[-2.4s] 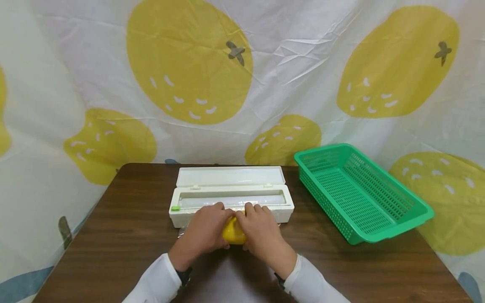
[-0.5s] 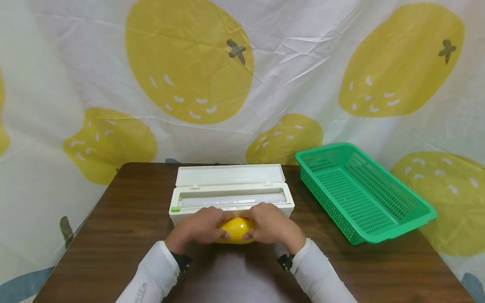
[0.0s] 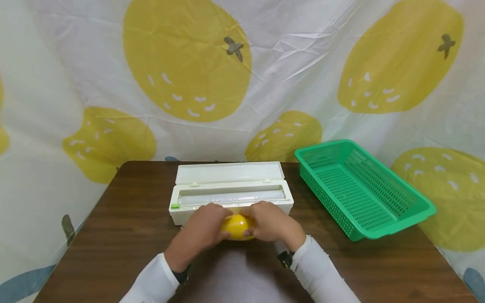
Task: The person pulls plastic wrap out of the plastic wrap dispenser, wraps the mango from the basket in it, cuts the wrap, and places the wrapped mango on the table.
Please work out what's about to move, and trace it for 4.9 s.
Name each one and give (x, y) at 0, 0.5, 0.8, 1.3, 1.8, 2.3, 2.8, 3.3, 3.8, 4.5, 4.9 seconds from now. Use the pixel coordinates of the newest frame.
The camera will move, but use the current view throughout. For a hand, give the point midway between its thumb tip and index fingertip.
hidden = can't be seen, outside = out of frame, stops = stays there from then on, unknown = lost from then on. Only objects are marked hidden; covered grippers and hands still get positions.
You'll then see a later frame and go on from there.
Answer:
clear plastic wrap sheet: (237, 221) (236, 219) (227, 217) (226, 217) (228, 218) (228, 219) (232, 220) (232, 220) (232, 221) (233, 223) (235, 227)

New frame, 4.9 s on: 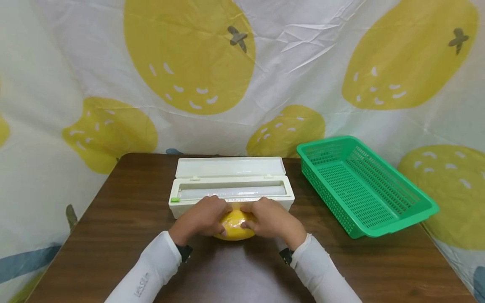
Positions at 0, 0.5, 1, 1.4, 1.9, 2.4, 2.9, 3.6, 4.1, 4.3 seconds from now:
clear plastic wrap sheet: (235, 220) (232, 221) (227, 224) (213, 227) stops
small green slide cutter: (175, 199) (175, 199) (175, 199) (175, 199) (174, 200) (174, 200) hidden hidden hidden (226, 198)
left hand: (224, 220) (221, 224) (216, 209) (187, 195) (188, 197) (186, 200) stops
right hand: (238, 218) (239, 220) (237, 216) (215, 192) (178, 195) (178, 199) (182, 197) (195, 196) (210, 196) (225, 194)

